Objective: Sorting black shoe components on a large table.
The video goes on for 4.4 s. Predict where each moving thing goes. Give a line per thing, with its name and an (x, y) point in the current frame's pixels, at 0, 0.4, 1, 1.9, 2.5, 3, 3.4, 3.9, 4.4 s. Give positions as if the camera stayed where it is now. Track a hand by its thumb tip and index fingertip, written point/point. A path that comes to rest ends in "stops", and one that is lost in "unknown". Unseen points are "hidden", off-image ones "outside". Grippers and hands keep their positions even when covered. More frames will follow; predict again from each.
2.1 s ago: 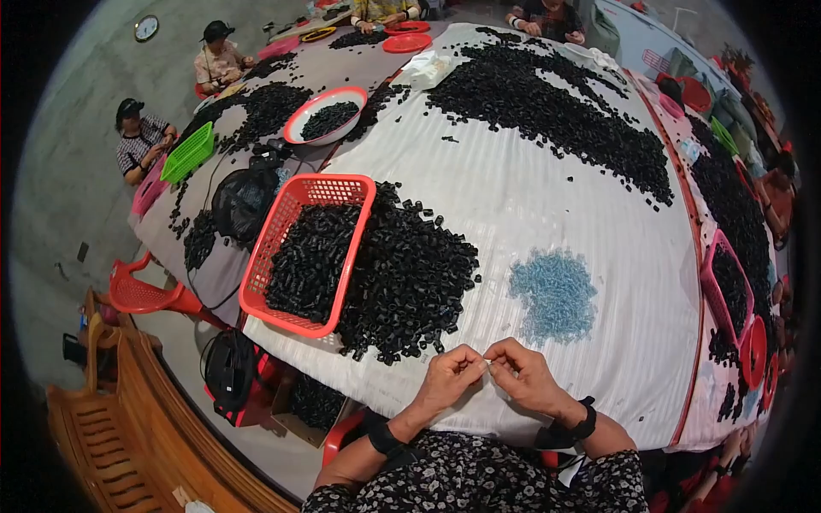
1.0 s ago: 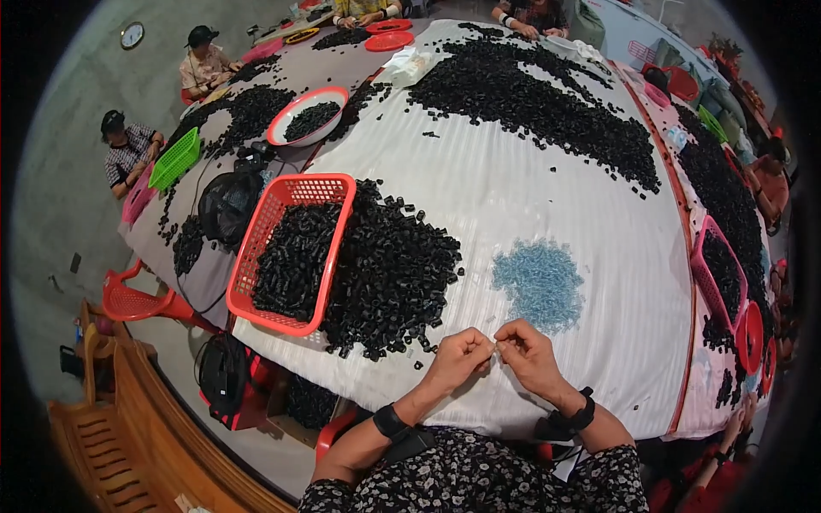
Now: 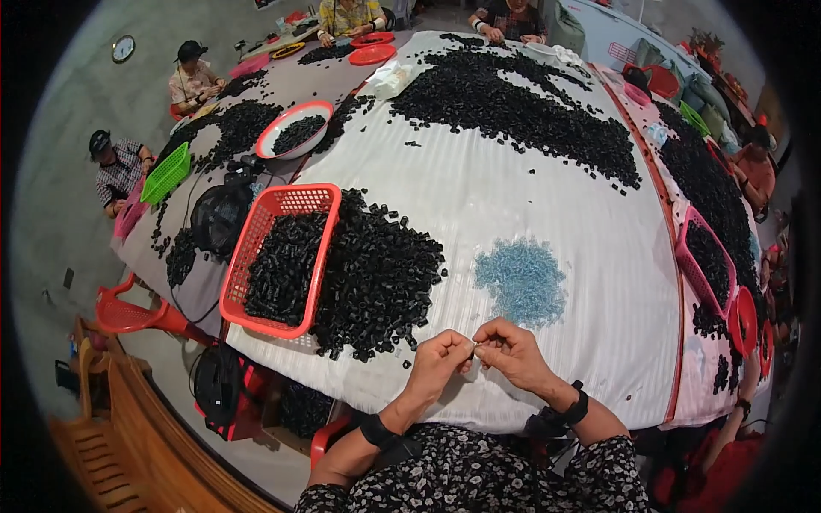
small black plastic cap: (472, 351) (422, 349) (394, 352) (402, 352) (394, 355) (385, 352) (390, 346) (398, 347) (352, 349)
left hand: (467, 343)/(472, 350) (415, 344)/(423, 345) (385, 349)/(389, 344) (395, 358)/(401, 346) (388, 357)/(392, 347) (380, 353)/(383, 344) (384, 351)/(387, 338) (393, 351)/(397, 340) (350, 353)/(352, 346)
right hand: (479, 347)/(478, 344) (474, 329)/(472, 326) (421, 365)/(416, 357) (427, 351)/(428, 345) (404, 353)/(409, 346) (404, 355)/(408, 349) (418, 355)/(420, 351) (429, 353)/(431, 348) (439, 358)/(442, 355)

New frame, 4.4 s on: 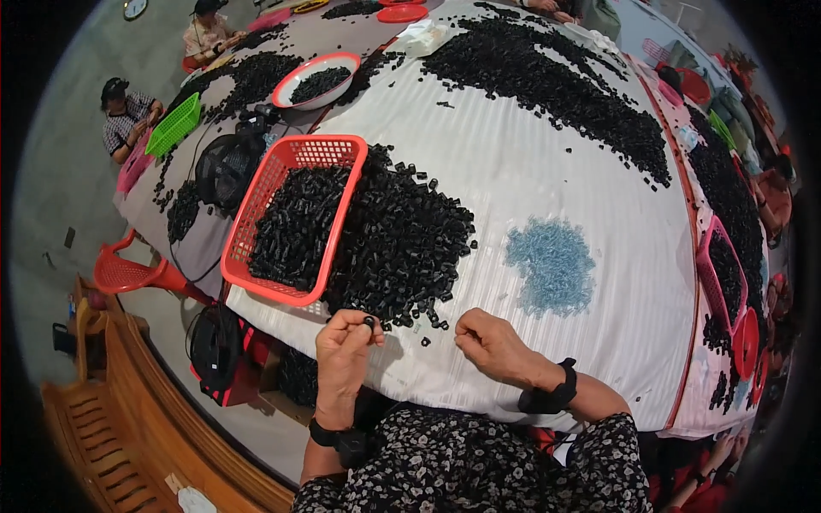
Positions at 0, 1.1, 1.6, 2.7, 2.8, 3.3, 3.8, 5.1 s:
small black plastic cap: (369, 322) (403, 335) (412, 337) hidden hidden hidden hidden hidden
left hand: (367, 326)/(370, 318) (397, 338)/(397, 329) (414, 340)/(412, 332) (428, 338)/(419, 342) (428, 337)/(420, 342) (423, 331)/(420, 334) (426, 333)/(421, 337) (277, 264)/(262, 254)
right hand: (462, 338)/(465, 335) (428, 337)/(422, 327) (424, 342)/(425, 334) (428, 351)/(426, 331) (428, 349)/(427, 332) (423, 346)/(425, 320) (423, 349)/(423, 324) (474, 356)/(474, 349)

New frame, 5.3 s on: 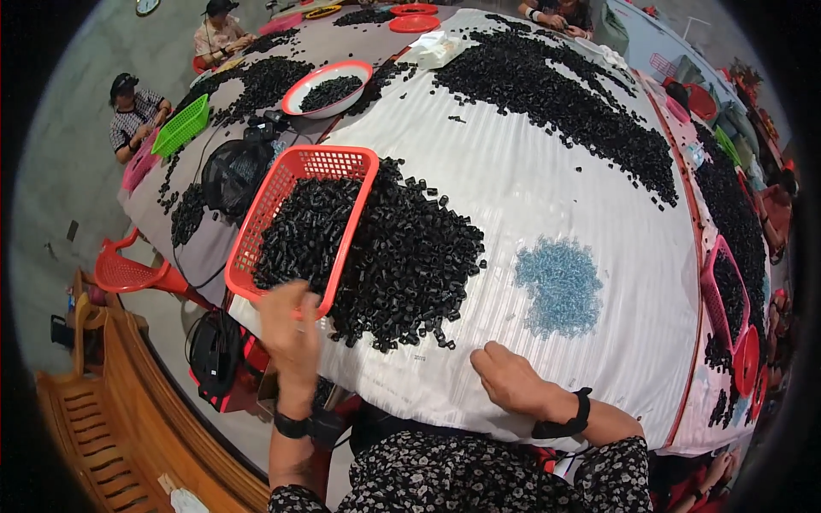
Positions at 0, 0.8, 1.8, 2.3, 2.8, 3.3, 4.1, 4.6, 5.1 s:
small black plastic cap: hidden (421, 324) (431, 357) (430, 365) (379, 362) (400, 356) (414, 352) (423, 357) hidden
small black plastic cap: (450, 345) (450, 345) (450, 345) (450, 345) (450, 345) (453, 340) (427, 353) (427, 356) hidden
left hand: (317, 303)/(311, 290) (420, 334)/(421, 321) (426, 361)/(429, 352) (431, 369)/(435, 364) (377, 362)/(384, 358) (392, 358)/(396, 351) (409, 357)/(412, 348) (422, 360)/(423, 353) (426, 355)/(424, 352)
right hand: (479, 371)/(481, 366) (476, 345)/(473, 341) (437, 354)/(441, 351) (435, 361)/(446, 359) (463, 339)/(463, 336) (454, 349)/(458, 339) (433, 353)/(424, 350) (434, 360)/(430, 351) (439, 364)/(431, 354)

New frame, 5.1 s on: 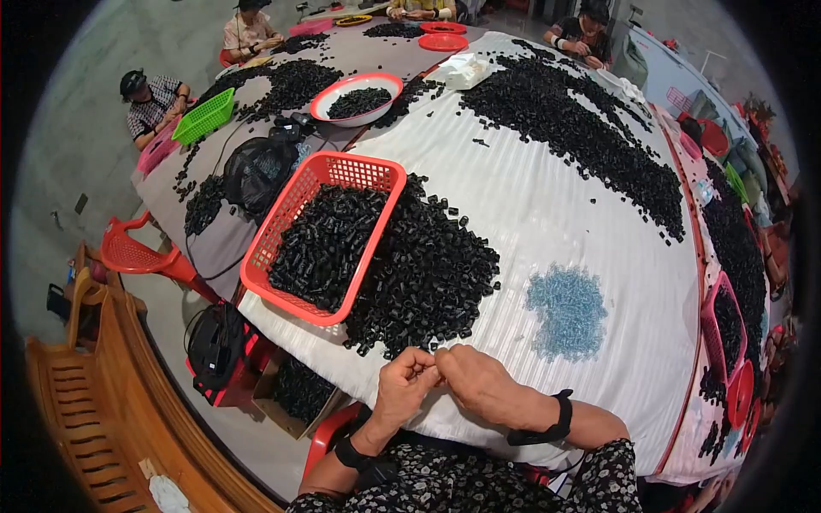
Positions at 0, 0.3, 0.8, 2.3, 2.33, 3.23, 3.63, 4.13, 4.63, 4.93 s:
small black plastic cap: hidden hidden hidden hidden hidden hidden (452, 331) (444, 346) (451, 372) (450, 383)
left hand: (439, 368)/(437, 365) (440, 369)/(437, 370) (441, 369)/(441, 368) (409, 357)/(413, 350) (411, 356)/(416, 348) (441, 364)/(440, 356) (447, 332)/(449, 330) (439, 348)/(444, 341) (444, 372)/(448, 365) (443, 382)/(447, 375)
right hand: (452, 377)/(446, 367) (440, 387)/(437, 355) (444, 380)/(440, 361) (438, 386)/(435, 378) (441, 387)/(438, 378) (500, 313)/(507, 312) (483, 296)/(491, 297) (477, 327)/(476, 324) (466, 371)/(468, 368) (468, 381)/(469, 378)

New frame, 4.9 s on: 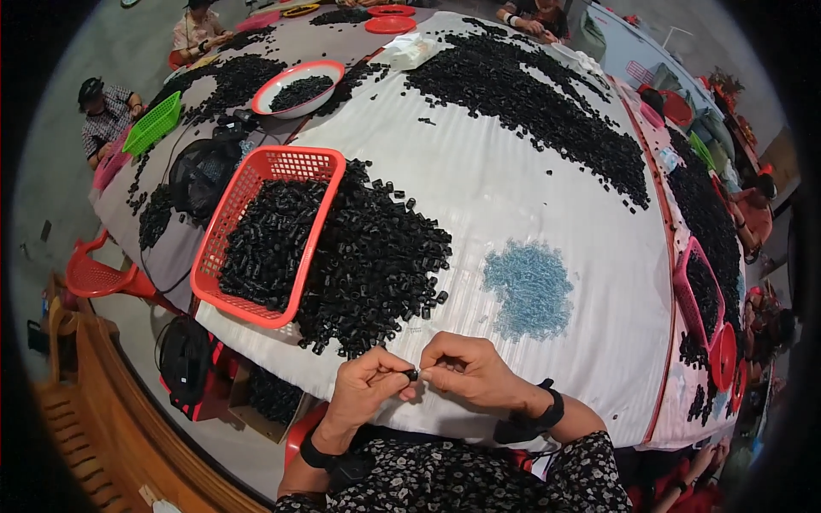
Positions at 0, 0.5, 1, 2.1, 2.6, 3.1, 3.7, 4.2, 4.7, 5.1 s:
small black plastic cap: (410, 374) (418, 371) (426, 393) (424, 383) (415, 360) (405, 358) (391, 360) (395, 361) (407, 368) (409, 368)
left hand: (403, 374)/(406, 366) (411, 373)/(414, 364) (422, 392)/(424, 386) (422, 387)/(431, 374) (412, 368)/(423, 349) (404, 367)/(408, 346) (391, 365)/(393, 350) (390, 367)/(394, 353) (401, 372)/(404, 361) (403, 373)/(407, 363)
right hand: (428, 371)/(428, 368) (435, 370)/(432, 365) (433, 391)/(441, 389) (470, 347)/(470, 342) (477, 343)/(470, 339) (472, 343)/(475, 339) (437, 354)/(440, 344) (425, 353)/(429, 347) (424, 368)/(414, 362) (422, 368)/(416, 361)

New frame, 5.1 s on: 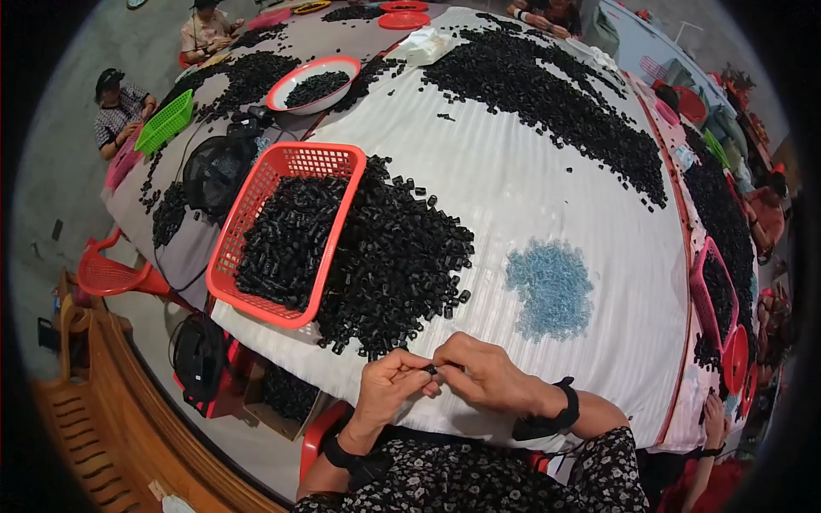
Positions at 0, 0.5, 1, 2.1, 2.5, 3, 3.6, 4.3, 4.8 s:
small black plastic cap: (430, 369) (416, 373) (404, 361) (417, 368) (398, 366) (399, 358) (362, 335) (387, 334) (373, 342)
left hand: (424, 375)/(428, 364) (410, 377)/(416, 367) (399, 364)/(404, 355) (411, 375)/(416, 363) (394, 369)/(399, 359) (394, 364)/(397, 355) (360, 338)/(361, 331) (379, 336)/(381, 329) (369, 344)/(371, 340)
right hand: (444, 370)/(438, 363) (480, 336)/(487, 330) (478, 365)/(473, 355) (438, 374)/(433, 366) (442, 357)/(443, 353) (437, 389)/(442, 380) (437, 371)/(439, 366) (435, 369)/(439, 362) (431, 367)/(432, 358)

